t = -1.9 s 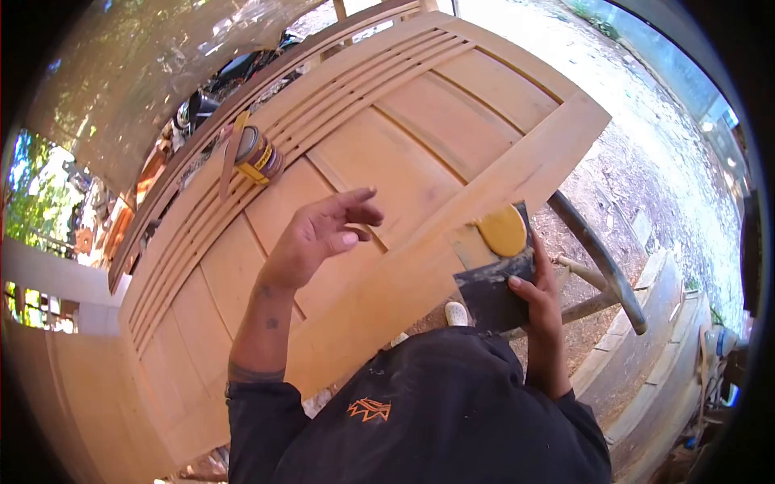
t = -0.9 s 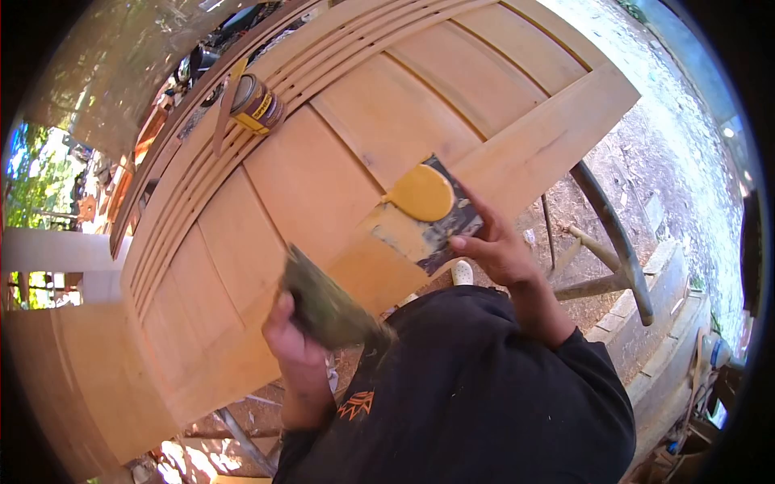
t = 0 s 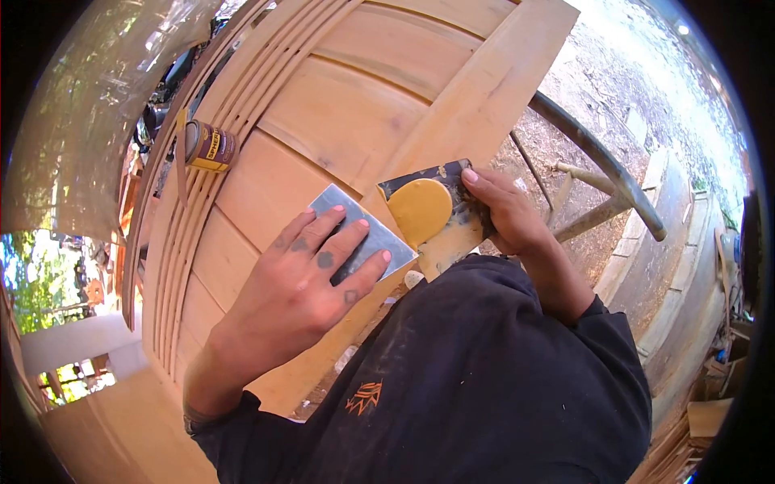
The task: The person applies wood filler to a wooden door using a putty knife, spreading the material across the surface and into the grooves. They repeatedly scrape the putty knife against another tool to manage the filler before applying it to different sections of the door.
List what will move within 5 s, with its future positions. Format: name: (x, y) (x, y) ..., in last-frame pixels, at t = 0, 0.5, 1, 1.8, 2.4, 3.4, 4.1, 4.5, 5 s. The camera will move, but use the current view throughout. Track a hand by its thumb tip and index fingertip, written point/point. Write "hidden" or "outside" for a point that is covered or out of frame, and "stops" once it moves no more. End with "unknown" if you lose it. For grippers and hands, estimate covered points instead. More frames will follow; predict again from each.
dark metal scraper blade: (361, 236) (378, 238) (330, 254) (393, 209) (509, 57) (540, 33) (543, 39) (552, 35) (573, 53)
metal plate with yellow filler: (436, 215) (448, 223) (453, 229) (444, 212) (565, 115) (596, 144) (608, 158) (609, 181) (606, 182)
left hand: (346, 282)/(380, 257) (340, 267)/(388, 242) (299, 274)/(336, 248) (388, 258)/(406, 244) (494, 50)/(512, 55) (528, 28)/(542, 33) (533, 29)/(546, 38) (551, 46)/(561, 48) (565, 62)/(582, 67)
right hand: (468, 168)/(441, 183) (482, 181)/(456, 197) (488, 192)/(459, 203) (468, 175)/(447, 188) (590, 103)/(573, 107) (617, 138)/(602, 134) (628, 153)/(614, 147) (629, 179)/(618, 173) (627, 181)/(613, 175)

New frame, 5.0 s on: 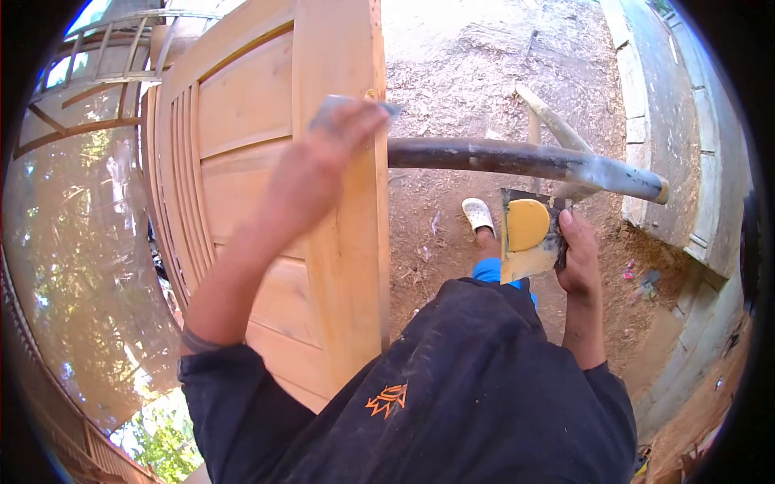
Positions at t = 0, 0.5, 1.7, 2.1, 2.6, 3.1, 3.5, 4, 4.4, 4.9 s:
dark metal scraper blade: (351, 115) (357, 173) (328, 246) (353, 400) (337, 400) (347, 411) (354, 441) (353, 445) (328, 369) (352, 409)
metal plate with yellow filler: (532, 235) (503, 277) (513, 382) (507, 370) (494, 400) (495, 410) (492, 407) (497, 410) (470, 421) (480, 410)
left hand: (351, 151)/(382, 121) (325, 181)/(361, 164) (310, 261)/(334, 239) (350, 406)/(363, 400) (323, 406)/(338, 396) (347, 416)/(359, 410) (357, 446)/(366, 440) (352, 450)/(362, 444) (314, 376)/(333, 365) (337, 411)/(352, 407)
right hand: (568, 210)/(545, 207) (537, 254)/(515, 251) (540, 382)/(526, 372) (529, 374)/(519, 366) (516, 400)/(504, 393) (514, 413)/(504, 405) (513, 410)/(502, 404) (516, 414)/(507, 407) (489, 421)/(477, 414) (499, 412)/(488, 403)

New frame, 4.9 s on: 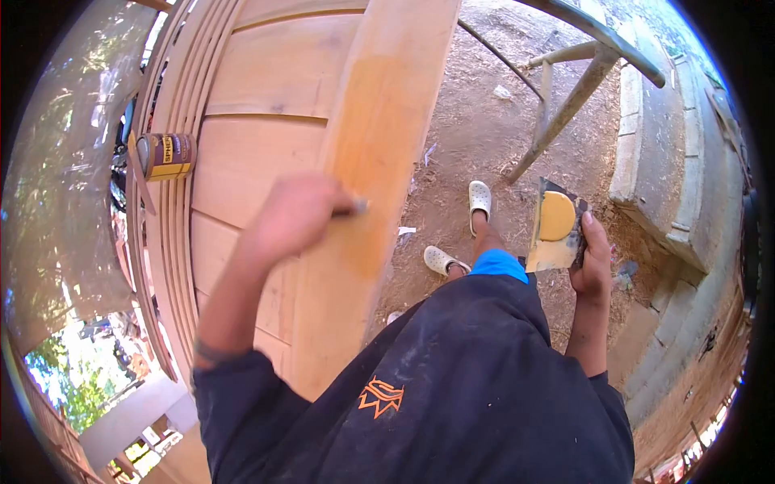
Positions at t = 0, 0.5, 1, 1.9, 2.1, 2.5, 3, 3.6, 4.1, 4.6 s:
dark metal scraper blade: (349, 208) (306, 41) (343, 24) outside (368, 32) (311, 205) (354, 75) (268, 288) (277, 237) (240, 247)
metal plate with yellow filler: (556, 227) (571, 218) (581, 189) (563, 155) (552, 167) (525, 206) (541, 212) (511, 237) (552, 264) (534, 261)
left hand: (320, 207)/(350, 206) (302, 41)/(302, 23) (345, 18)/(347, 14) outside (341, 34)/(365, 33) (305, 221)/(328, 209) (325, 79)/(351, 72) (271, 298)/(271, 278) (271, 237)/(272, 223) (230, 243)/(240, 220)
right hand: (589, 215)/(570, 207) (605, 207)/(586, 198) (613, 177)/(596, 169) (592, 139)/(573, 132) (581, 147)/(561, 142) (559, 183)/(537, 180) (577, 190)/(553, 182) (544, 213)/(522, 207) (583, 252)/(566, 239) (568, 244)/(546, 232)

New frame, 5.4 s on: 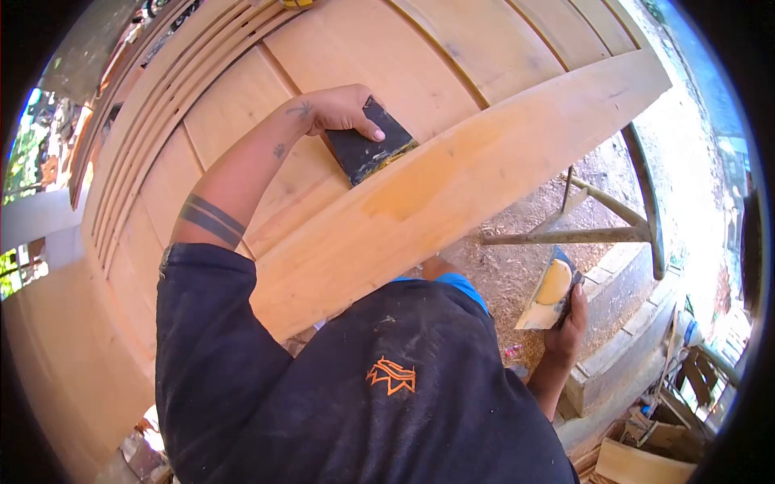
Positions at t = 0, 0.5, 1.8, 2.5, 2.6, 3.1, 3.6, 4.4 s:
dark metal scraper blade: (369, 143) (357, 106) (507, 183) (504, 203) (519, 156) (396, 266) (455, 311) (366, 297)
metal plate with yellow filler: (550, 292) (568, 259) (551, 302) (553, 337) (554, 339) (524, 353) (523, 374) (514, 358)
left hand: (382, 142)/(380, 133) (367, 93)/(374, 93) (481, 165)/(502, 171) (484, 189)/(514, 200) (506, 140)/(526, 157) (380, 278)/(407, 276) (429, 332)/(450, 334) (355, 309)/(377, 313)
right hand: (581, 288)/(567, 272) (593, 244)/(580, 226) (580, 298)/(570, 278) (578, 337)/(572, 325) (580, 338)/(573, 326) (549, 357)/(545, 343) (543, 382)/(544, 367) (542, 363)/(537, 346)

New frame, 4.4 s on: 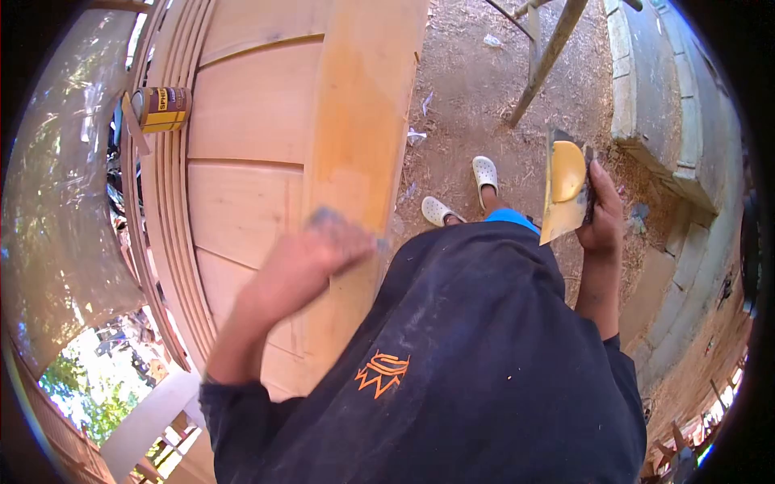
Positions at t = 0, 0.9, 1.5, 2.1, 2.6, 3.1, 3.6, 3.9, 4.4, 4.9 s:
dark metal scraper blade: (346, 240) (334, 203) (328, 213) (345, 260) (369, 193) (264, 432) (386, 440) (380, 463) (337, 463) (369, 442)
metal plate with yellow filler: (566, 184) (521, 158) (565, 186) (552, 197) (536, 199) (362, 183) (306, 243) (303, 291) (289, 364) (293, 389)
left hand: (344, 256)/(370, 246) (310, 208)/(338, 187) (325, 231)/(350, 210) (328, 260)/(356, 250) (342, 193)/(371, 187) (269, 441)/(255, 431) (392, 452)/(380, 447) (381, 471)/(375, 468) (343, 459)/(331, 465) (379, 442)/(364, 445)
right hand: (598, 165)/(576, 152) (551, 130)/(520, 122) (599, 173)/(579, 154) (584, 181)/(565, 171) (566, 175)/(544, 171) (355, 150)/(338, 160) (275, 223)/(283, 238) (271, 279)/(280, 288) (270, 371)/(274, 354) (273, 392)/(281, 385)

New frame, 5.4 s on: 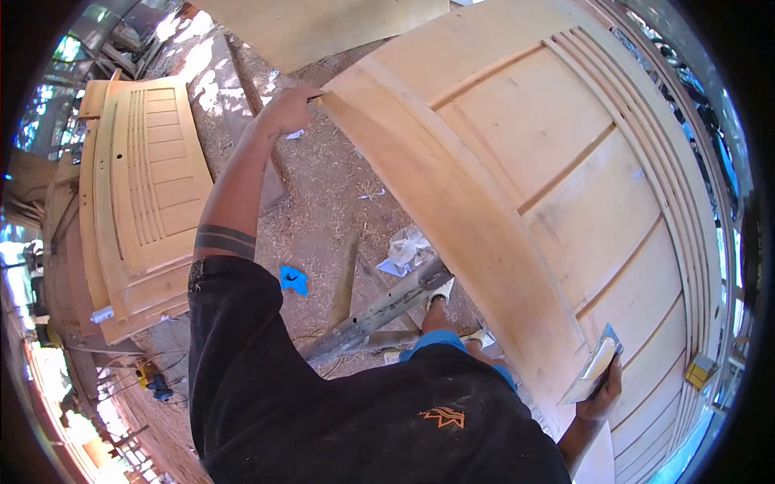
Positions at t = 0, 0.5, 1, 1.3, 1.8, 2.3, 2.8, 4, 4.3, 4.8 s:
dark metal scraper blade: (314, 97) (373, 135) (489, 276) (531, 351) (453, 321) (503, 352) (492, 343) (568, 443) (517, 436) (573, 454)
metal plate with yellow filler: (596, 367) (601, 391) (596, 447) (592, 456) (598, 456) (612, 436) (603, 433) (593, 482) (591, 483) (596, 478)
left hand: (299, 111)/(324, 92) (369, 143)/(385, 128) (482, 294)/(492, 268) (523, 366)/(533, 343) (455, 339)/(453, 306) (500, 365)/(520, 356) (473, 363)/(502, 334) (553, 447)/(579, 444) (505, 443)/(526, 435) (563, 464)/(580, 447)
right hand: (617, 359)/(606, 345) (624, 384)/(615, 370) (617, 442)/(611, 435) (612, 451)/(607, 444) (615, 454)/(613, 441) (632, 427)/(625, 417) (620, 429)/(614, 418) (610, 479)/(606, 472) stops

